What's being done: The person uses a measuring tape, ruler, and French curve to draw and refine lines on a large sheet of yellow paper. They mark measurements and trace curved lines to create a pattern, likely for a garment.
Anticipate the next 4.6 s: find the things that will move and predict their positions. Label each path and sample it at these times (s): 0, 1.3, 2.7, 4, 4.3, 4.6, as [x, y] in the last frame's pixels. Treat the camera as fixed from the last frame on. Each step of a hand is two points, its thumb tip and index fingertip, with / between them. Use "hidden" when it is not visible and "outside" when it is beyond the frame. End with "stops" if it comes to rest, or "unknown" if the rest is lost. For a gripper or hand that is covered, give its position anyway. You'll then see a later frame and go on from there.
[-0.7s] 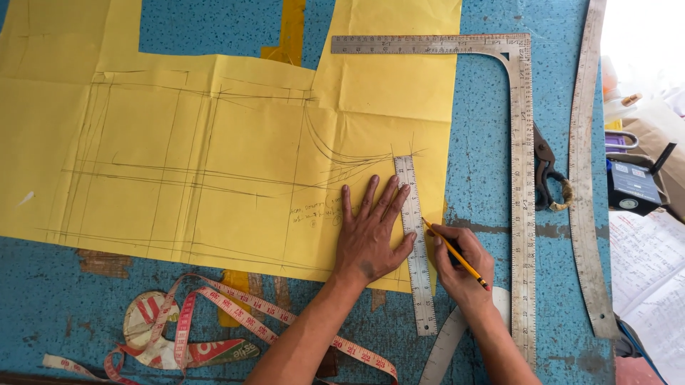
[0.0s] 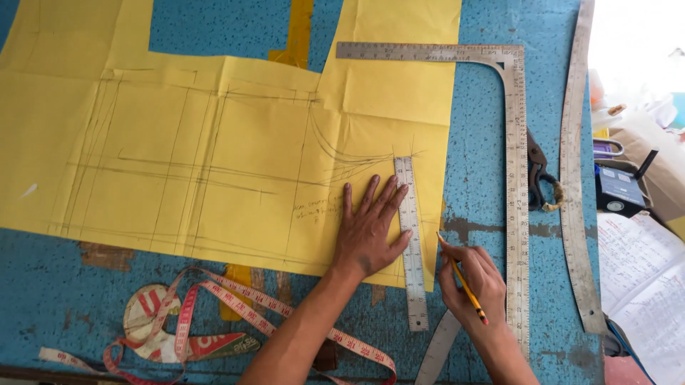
yellow pencil: [463, 280] [433, 323] [428, 322] [439, 249] [446, 248] [447, 247]
short straight metal ruler: [411, 244] [297, 240] [296, 237] [296, 246] stops
gray French curve: [447, 334] [447, 334] [447, 334] [394, 265] [398, 260] [398, 258]
left hand: [411, 232]/[405, 185] [361, 302]/[355, 266] [361, 305]/[364, 278] [394, 315]/[393, 282] [401, 319]/[395, 277] [400, 319]/[392, 276]
right hand: [445, 257]/[443, 250] [415, 309]/[410, 293] [404, 304]/[397, 299] [423, 245]/[428, 227] [428, 240]/[435, 225] [431, 237]/[436, 224]

